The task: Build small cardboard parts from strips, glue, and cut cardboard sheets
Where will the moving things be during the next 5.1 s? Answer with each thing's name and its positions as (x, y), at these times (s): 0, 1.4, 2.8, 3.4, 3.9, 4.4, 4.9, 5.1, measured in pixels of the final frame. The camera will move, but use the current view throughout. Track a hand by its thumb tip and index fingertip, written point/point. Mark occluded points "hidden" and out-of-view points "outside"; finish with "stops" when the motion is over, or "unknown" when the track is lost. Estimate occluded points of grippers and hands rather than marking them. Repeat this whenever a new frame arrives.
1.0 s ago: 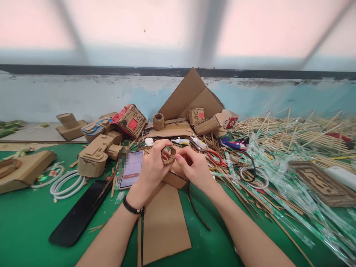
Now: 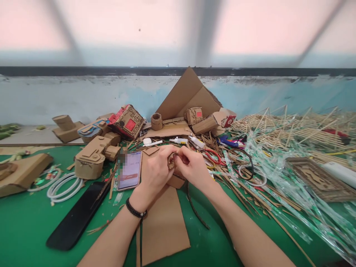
left hand: (174, 157)/(176, 150) (176, 159)/(180, 151) (177, 158)/(178, 151) (177, 160)/(180, 151) (176, 156)/(174, 143) (175, 161)/(177, 139) (174, 150)/(175, 151) (175, 149)/(173, 152)
right hand: (176, 157)/(181, 163) (178, 157)/(177, 162) (177, 154)/(176, 155) (180, 155)/(176, 159) (181, 152)/(179, 149) (182, 148)/(182, 151) (179, 151)/(181, 157) (181, 149)/(181, 154)

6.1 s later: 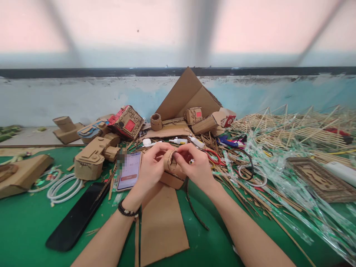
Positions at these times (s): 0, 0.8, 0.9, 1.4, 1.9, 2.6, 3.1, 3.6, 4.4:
small cardboard ring: (170, 160) (184, 154) (184, 154) (182, 159) (177, 150) (173, 151) (174, 148) (174, 151) (177, 149)
left hand: (175, 153)/(174, 152) (174, 153)/(176, 148) (175, 153)/(176, 148) (174, 153)/(175, 151) (170, 151)/(162, 142) (171, 151)/(166, 142) (170, 150)/(166, 142) (171, 151)/(170, 144) (172, 151)/(172, 144)
right hand: (176, 154)/(176, 155) (176, 150)/(179, 153) (176, 150)/(179, 153) (175, 154)/(179, 156) (190, 144)/(187, 139) (175, 153)/(175, 144) (178, 150)/(178, 145) stops

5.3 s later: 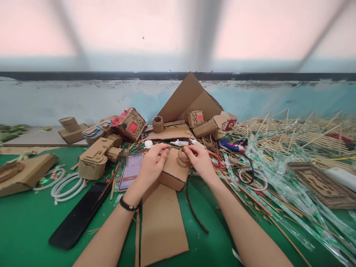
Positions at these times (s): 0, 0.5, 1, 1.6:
plain cardboard box model: (174, 170) (176, 165) (181, 162) (187, 156)
left hand: (168, 150)/(172, 148) (172, 153)/(172, 147) (163, 146)/(166, 146) (172, 153)/(172, 136)
right hand: (185, 146)/(184, 151) (186, 148)/(184, 152) (192, 145)/(191, 150) (191, 143)/(184, 146)

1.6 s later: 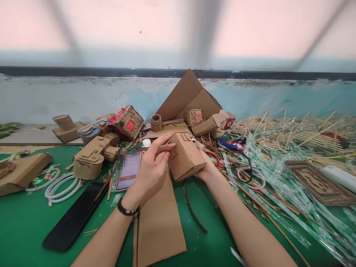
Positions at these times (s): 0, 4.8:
left hand: (170, 153)/(171, 135) (160, 164)/(164, 161)
right hand: (190, 142)/(182, 145) (199, 139)/(196, 142)

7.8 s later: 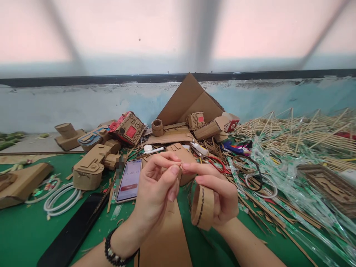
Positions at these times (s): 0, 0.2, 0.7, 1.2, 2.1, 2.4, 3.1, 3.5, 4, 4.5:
small cardboard ring: (202, 207) (201, 206) (191, 205) (191, 204) (191, 203) (179, 204) (195, 193) (195, 193) (172, 193) (199, 151)
left hand: (179, 164)/(174, 173) (179, 165)/(175, 173) (180, 168)/(182, 169) (179, 163)/(181, 167) (178, 169)/(180, 173) (183, 168)/(180, 171) (176, 162)/(178, 167) (179, 165)/(180, 168) (178, 168)/(177, 172) (138, 147)/(139, 163)
right hand: (209, 193)/(197, 181) (211, 195)/(199, 183) (203, 198)/(192, 181) (202, 200)/(189, 183) (203, 194)/(189, 180) (190, 197)/(174, 188) (203, 185)/(191, 173) (202, 184)/(192, 174) (181, 182)/(171, 177) (205, 145)/(201, 143)

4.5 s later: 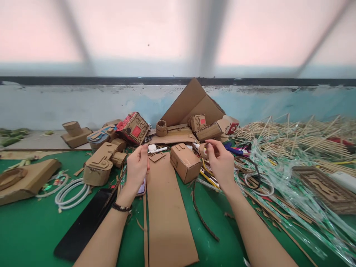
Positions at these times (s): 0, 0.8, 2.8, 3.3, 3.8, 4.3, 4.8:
small cardboard ring: (205, 151) (208, 153) hidden (169, 170) (169, 170) hidden hidden
rectangular cardboard sheet: (167, 206) (167, 206) (132, 116) (152, 144) (149, 135) (194, 131) (160, 137)
left hand: (147, 146)/(147, 160) (163, 164)/(167, 159) (75, 114)/(72, 67) (104, 149)/(110, 128) (106, 148)/(101, 128) (180, 150)/(174, 136) (155, 145)/(148, 140)
right hand: (210, 145)/(205, 143) (212, 149)/(208, 143) (164, 169)/(162, 168) unknown

